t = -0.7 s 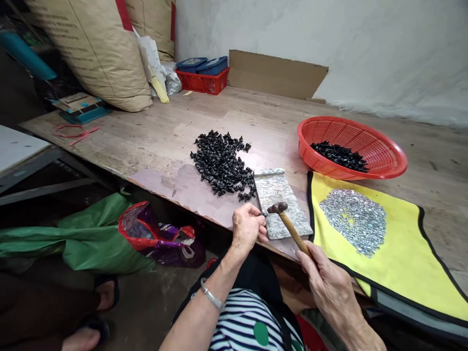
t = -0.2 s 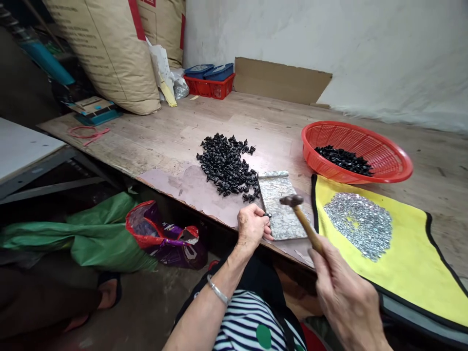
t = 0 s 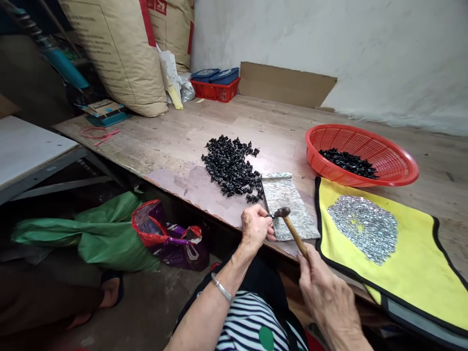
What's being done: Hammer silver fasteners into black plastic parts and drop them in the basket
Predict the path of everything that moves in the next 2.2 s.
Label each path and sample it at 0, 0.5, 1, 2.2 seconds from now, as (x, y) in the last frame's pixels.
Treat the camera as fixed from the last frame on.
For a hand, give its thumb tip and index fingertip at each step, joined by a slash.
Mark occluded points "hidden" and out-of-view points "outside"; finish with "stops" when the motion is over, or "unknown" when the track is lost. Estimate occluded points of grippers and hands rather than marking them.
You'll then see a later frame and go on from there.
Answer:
small wooden-handled hammer: (295, 234) (314, 236) (295, 236) (303, 232)
small black plastic part: (271, 215) (272, 217) (272, 217) (277, 247)
left hand: (274, 220)/(269, 217) (274, 221)/(269, 218) (273, 221)/(269, 219) (281, 254)/(275, 248)
right hand: (311, 258)/(309, 243) (310, 259)/(312, 242) (302, 257)/(301, 243) (282, 245)/(281, 254)

